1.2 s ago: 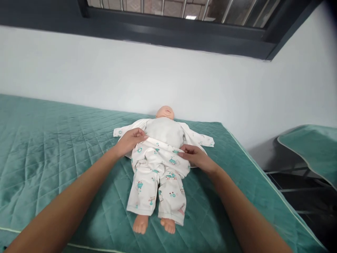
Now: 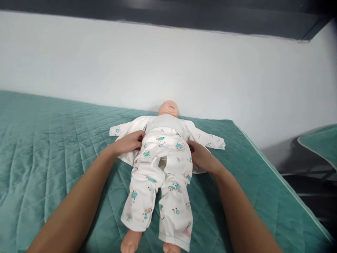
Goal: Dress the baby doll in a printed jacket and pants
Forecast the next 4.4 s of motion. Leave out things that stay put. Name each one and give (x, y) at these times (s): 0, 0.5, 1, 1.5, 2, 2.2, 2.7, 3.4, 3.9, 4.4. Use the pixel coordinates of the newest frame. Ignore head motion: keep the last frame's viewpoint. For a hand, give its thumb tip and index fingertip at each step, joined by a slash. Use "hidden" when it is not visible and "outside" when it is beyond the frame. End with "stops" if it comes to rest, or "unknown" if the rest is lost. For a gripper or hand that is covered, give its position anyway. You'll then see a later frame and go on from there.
white printed baby pants: (161, 179) (166, 178) (165, 176) (164, 177) (163, 180) (163, 179) (162, 174) (160, 172) (165, 171) (162, 175)
left hand: (143, 147)/(145, 142) (147, 143)/(152, 134) (148, 146)/(154, 135) (144, 135)/(145, 130) (155, 133)/(154, 132) (156, 127)/(153, 129) (151, 126)/(150, 127) (152, 139)/(154, 137) (155, 138)/(156, 135) (153, 132)/(157, 131)
right hand: (182, 154)/(182, 150) (182, 148)/(183, 142) (184, 146)/(183, 141) (185, 146)/(185, 142) (182, 137)/(183, 137) (181, 135)/(184, 137) (183, 129)/(185, 132) (182, 145)/(182, 139) (183, 148)/(180, 141) (183, 145)/(179, 140)

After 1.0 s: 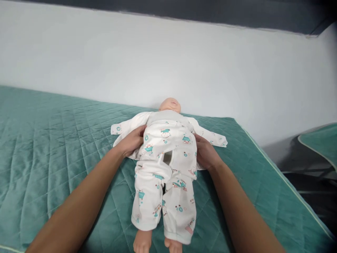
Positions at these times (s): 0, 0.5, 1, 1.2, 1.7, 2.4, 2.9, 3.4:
left hand: (150, 143)/(156, 132) (146, 131)/(147, 126) (158, 129)/(157, 129) (159, 124)/(156, 125) (154, 123)/(152, 124) (155, 135)/(156, 133) (157, 134)/(158, 132) (156, 128)/(159, 128)
right hand: (187, 143)/(186, 137) (188, 142)/(188, 139) (184, 134)/(185, 134) (184, 131)/(187, 134) (186, 126)/(188, 129) (185, 141)/(185, 136) (185, 145)/(182, 138) (185, 142)/(181, 137)

